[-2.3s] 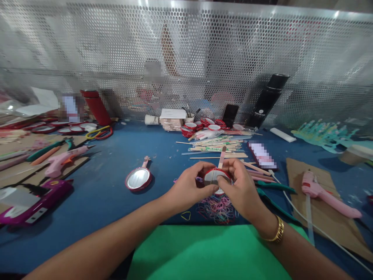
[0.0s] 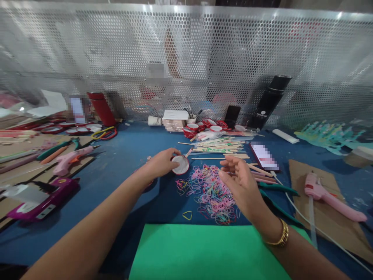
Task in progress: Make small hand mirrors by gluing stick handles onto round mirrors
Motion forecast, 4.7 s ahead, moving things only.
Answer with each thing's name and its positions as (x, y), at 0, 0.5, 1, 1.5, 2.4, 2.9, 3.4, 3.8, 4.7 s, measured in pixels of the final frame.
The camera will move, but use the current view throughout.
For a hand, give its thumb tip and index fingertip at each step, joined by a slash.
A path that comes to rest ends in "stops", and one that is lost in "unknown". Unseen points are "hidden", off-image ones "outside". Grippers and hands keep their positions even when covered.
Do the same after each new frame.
small red-rimmed round mirror with stick handle: (181, 164) (174, 161) (173, 164) stops
left hand: (176, 164)/(180, 156) (170, 161)/(171, 154) (173, 159)/(169, 160) (217, 195)/(211, 195) (217, 203)/(221, 205) (200, 166)/(193, 171) (191, 211)/(195, 206) (194, 201)/(199, 206) (214, 155)/(213, 155)
right hand: (221, 171)/(225, 159) (220, 173)/(222, 162) (220, 173)/(222, 162) (214, 182)/(219, 191) (196, 206)/(193, 177) (233, 174)/(224, 172) (274, 150)/(261, 152) (271, 149)/(260, 151) (295, 139)/(283, 142)

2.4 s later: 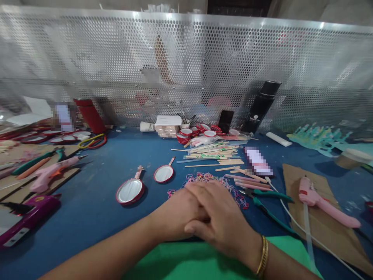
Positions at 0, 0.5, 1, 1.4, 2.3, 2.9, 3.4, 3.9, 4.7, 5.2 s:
green-handled cutting pliers: (269, 203) (269, 203) (269, 203) (269, 203) (269, 203) (258, 199) (272, 181) (235, 164) (234, 170) (220, 181)
thin wooden stick: hidden hidden hidden hidden hidden (211, 172) (202, 173) (206, 162) (197, 159) (200, 162)
left hand: (210, 218)/(215, 219) (192, 177)/(186, 182) (183, 229)/(188, 222) (187, 216)/(192, 221) (208, 163)/(207, 163) (208, 177)/(207, 182) (216, 177)/(215, 182) (224, 171)/(221, 168) (198, 163)/(199, 164) (198, 165)/(200, 170)
right hand: (187, 225)/(184, 191) (225, 187)/(217, 185) (267, 162)/(253, 163) (264, 160)/(253, 162) (287, 149)/(276, 151) (261, 203)/(271, 208) (276, 186)/(283, 194) (231, 172)/(232, 173) (226, 184)/(218, 180) (219, 193)/(215, 182)

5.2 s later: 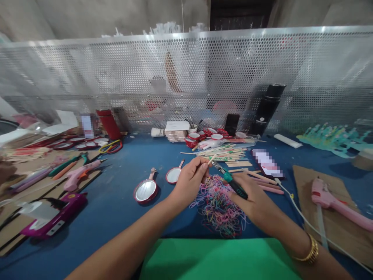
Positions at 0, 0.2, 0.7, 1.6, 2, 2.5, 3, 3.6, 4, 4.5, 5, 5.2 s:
green-handled cutting pliers: (230, 180) (230, 181) (229, 182) (221, 184) (226, 184) (223, 184) (224, 186) stops
thin wooden stick: (210, 161) (212, 164) (213, 164) (200, 169) (205, 160) (208, 162) (210, 163) stops
left hand: (208, 164)/(210, 169) (209, 166)/(210, 172) (211, 169)/(210, 174) (218, 174)/(218, 169) (205, 162)/(206, 165) (204, 164)/(203, 172) (207, 169)/(206, 173) (206, 167)/(207, 175) (204, 167)/(203, 177) stops
right hand: (229, 191)/(224, 181) (227, 191)/(224, 183) (229, 192)/(225, 183) (217, 205)/(222, 173) (226, 209)/(223, 171) (227, 212)/(221, 174) (227, 211)/(221, 176) (229, 211)/(221, 176) stops

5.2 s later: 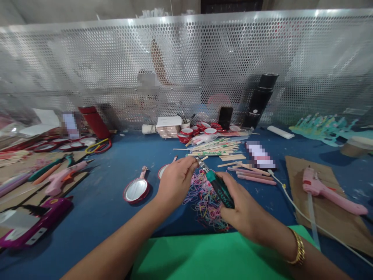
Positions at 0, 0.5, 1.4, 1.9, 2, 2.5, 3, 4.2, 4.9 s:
green-handled cutting pliers: (216, 183) (216, 184) (226, 186) (266, 205) (263, 202) (277, 208) stops
thin wooden stick: (202, 159) (201, 160) (198, 157) (206, 166) (207, 167) hidden hidden (218, 174) (213, 184)
left hand: (196, 164)/(195, 174) (196, 164)/(193, 176) (194, 162)/(197, 164) (201, 169)/(206, 175) (200, 170)/(206, 175) (211, 190)/(210, 196) (211, 192)/(212, 196) (218, 176)/(220, 175) (216, 187)/(216, 184)
right hand: (223, 208)/(214, 170) (224, 210)/(213, 170) (233, 208)/(228, 168) (262, 210)/(267, 197) (256, 207)/(265, 196) (228, 190)/(221, 184) (225, 192)/(220, 196) (225, 178)/(221, 174) (219, 182)/(212, 182)

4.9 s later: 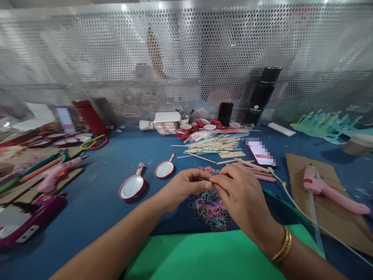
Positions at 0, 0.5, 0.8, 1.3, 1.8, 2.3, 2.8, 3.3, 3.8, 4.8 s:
pink hot glue gun: (323, 188) (323, 188) (323, 188) (317, 182) (309, 171) (251, 186) (250, 188) (249, 187) (247, 188) (246, 188)
thin wooden stick: (210, 183) (211, 179) (207, 171) (209, 173) (206, 174) (199, 169) (203, 172) stops
left hand: (213, 185)/(213, 182) (212, 183)/(212, 178) (209, 177)/(208, 172) (208, 181)/(209, 173) (206, 182)/(207, 174) (198, 174)/(200, 168) (202, 176)/(205, 172) stops
right hand: (217, 180)/(210, 180) (217, 180)/(209, 173) (263, 173)/(260, 159) (324, 188)/(319, 187) (305, 184)/(286, 177) (260, 192)/(239, 198) (255, 199)/(239, 202) (255, 199)/(240, 203) (254, 200)/(240, 202) (255, 198)/(241, 200)

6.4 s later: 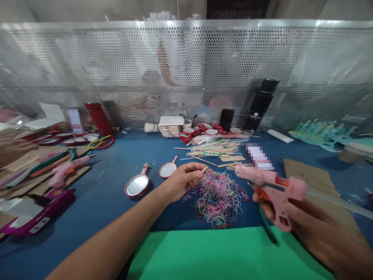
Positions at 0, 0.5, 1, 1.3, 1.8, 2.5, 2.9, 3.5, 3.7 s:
small red-rimmed round mirror with stick handle: (168, 170) (168, 170) (168, 170) (168, 170) (168, 171) (212, 174) (213, 212) stops
pink hot glue gun: (277, 189) (333, 193) (324, 205) stops
thin wooden stick: (205, 170) (205, 169) (206, 173) (200, 164) (163, 138) (183, 152) (193, 164) (197, 173) (197, 173)
left hand: (203, 174)/(205, 170) (203, 175)/(206, 169) (205, 179)/(207, 173) (198, 169)/(201, 165) (163, 142)/(165, 137) (181, 157)/(185, 153) (190, 169)/(196, 165) (195, 178)/(200, 173) (196, 178)/(200, 173)
right hand: (269, 202)/(256, 196) (330, 195)/(325, 190) (319, 185)/(316, 172) (254, 181)/(248, 170) (162, 176)/(173, 162) (210, 184)/(210, 158) (219, 228)/(209, 192) (218, 228)/(207, 192) (218, 228)/(206, 192)

